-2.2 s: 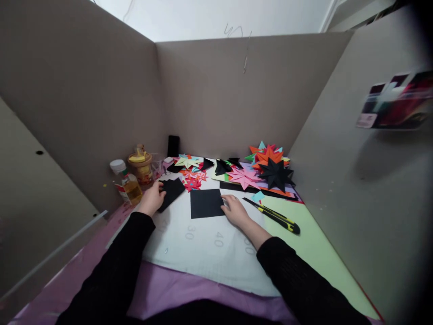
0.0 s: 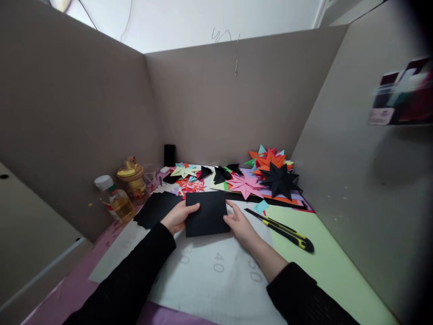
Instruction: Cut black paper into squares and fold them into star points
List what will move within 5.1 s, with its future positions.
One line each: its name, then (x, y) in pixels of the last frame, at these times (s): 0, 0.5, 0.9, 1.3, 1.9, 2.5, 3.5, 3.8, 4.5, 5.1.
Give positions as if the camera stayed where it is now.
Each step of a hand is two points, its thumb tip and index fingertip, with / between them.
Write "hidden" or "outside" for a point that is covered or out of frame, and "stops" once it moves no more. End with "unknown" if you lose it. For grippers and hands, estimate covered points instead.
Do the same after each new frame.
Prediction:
black paper square: (206, 213) (211, 209) (214, 211) (220, 210) (219, 215) (218, 215) (219, 217) stops
left hand: (203, 205)/(203, 204) (204, 201)/(206, 200) (208, 204)/(211, 202) (204, 198)/(210, 198) (212, 210)/(209, 211) (212, 211)/(209, 211) (210, 208)/(209, 213) (210, 209)/(209, 213) (210, 208)/(209, 215) (203, 207)/(197, 214)
right hand: (224, 216)/(225, 202) (232, 210)/(227, 204) (230, 209)/(232, 215) (235, 205)/(242, 216) (234, 205)/(242, 203) (234, 205)/(240, 203) (234, 210)/(236, 209) stops

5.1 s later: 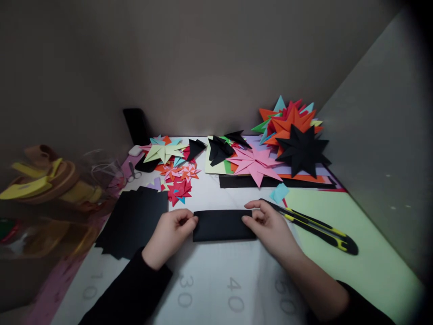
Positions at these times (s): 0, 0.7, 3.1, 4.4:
black paper square: (224, 225) (220, 228) (209, 202) (218, 211)
left hand: (198, 218)/(191, 232) (200, 227)/(217, 226) (207, 226)/(214, 217) (216, 258)/(220, 245)
right hand: (244, 216)/(246, 210) (241, 222)/(230, 223) (248, 263)/(230, 249) (239, 223)/(239, 232)

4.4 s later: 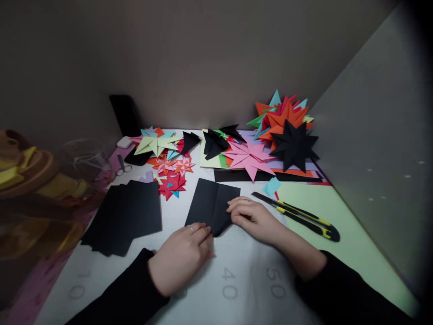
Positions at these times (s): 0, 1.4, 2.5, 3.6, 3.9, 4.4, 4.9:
left hand: (211, 251)/(214, 238) (209, 244)/(223, 230) (214, 245)/(225, 237) (209, 244)/(224, 229) (215, 248)/(224, 233) (232, 269)/(226, 234) (232, 273)/(228, 232)
right hand: (233, 216)/(233, 224) (225, 205)/(228, 211) (225, 205)/(227, 210) (225, 205)/(227, 210) (225, 205)/(228, 209) (231, 203)/(231, 206) (233, 240)/(227, 241)

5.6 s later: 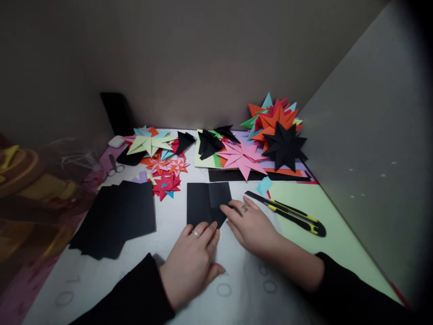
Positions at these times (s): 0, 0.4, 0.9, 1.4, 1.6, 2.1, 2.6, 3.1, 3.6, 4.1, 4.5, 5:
left hand: (226, 270)/(222, 234) (225, 269)/(222, 233) (199, 242)/(208, 234) (196, 231)/(202, 230) (201, 223)/(199, 226) (204, 215)/(197, 221) (203, 214)/(199, 219) stops
right hand: (231, 219)/(222, 209) (227, 234)/(219, 224) (227, 245)/(214, 231) (227, 246)/(214, 236) (227, 248)/(215, 242) (228, 250)/(215, 242) (227, 249)/(212, 234) (226, 252)/(212, 240) (229, 254)/(216, 244) (230, 253)/(215, 243) (230, 253)/(214, 242) (228, 260)/(212, 242)

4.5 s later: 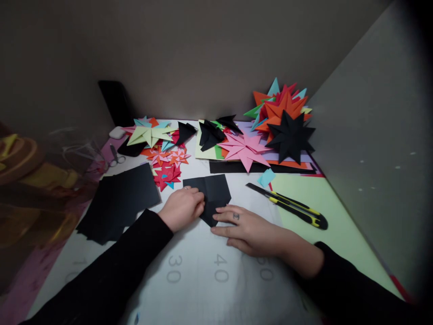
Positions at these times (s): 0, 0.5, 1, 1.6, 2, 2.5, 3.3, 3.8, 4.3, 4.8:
left hand: (203, 202)/(199, 207) (203, 202)/(198, 207) (203, 211)/(204, 196) (183, 198)/(192, 191) (199, 200)/(194, 204) (198, 200)/(195, 203) (197, 200)/(195, 203) (201, 207)/(198, 191) (185, 203)/(193, 193) (191, 226)/(204, 217)
right hand: (228, 242)/(212, 231) (225, 248)/(210, 231) stops

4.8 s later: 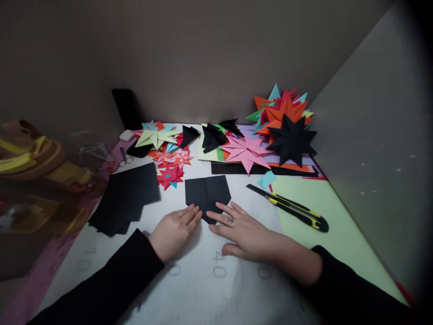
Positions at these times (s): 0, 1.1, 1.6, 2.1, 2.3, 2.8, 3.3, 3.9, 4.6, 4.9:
left hand: (191, 223)/(204, 215) (183, 226)/(195, 210) (195, 206)/(195, 206) (201, 198)/(196, 202) (201, 198)/(196, 201) (200, 198)/(196, 201) (200, 205)/(197, 193) (193, 204)/(194, 188) (181, 203)/(192, 187) (199, 210)/(205, 200)
right hand: (222, 256)/(208, 229) (222, 255)/(209, 220) (218, 249)/(209, 216) (219, 249)/(209, 215) (219, 248)/(208, 218) (220, 249)/(208, 219) (218, 249)/(207, 218) (219, 249)/(207, 218) (220, 248)/(207, 219) (224, 227)/(219, 210)

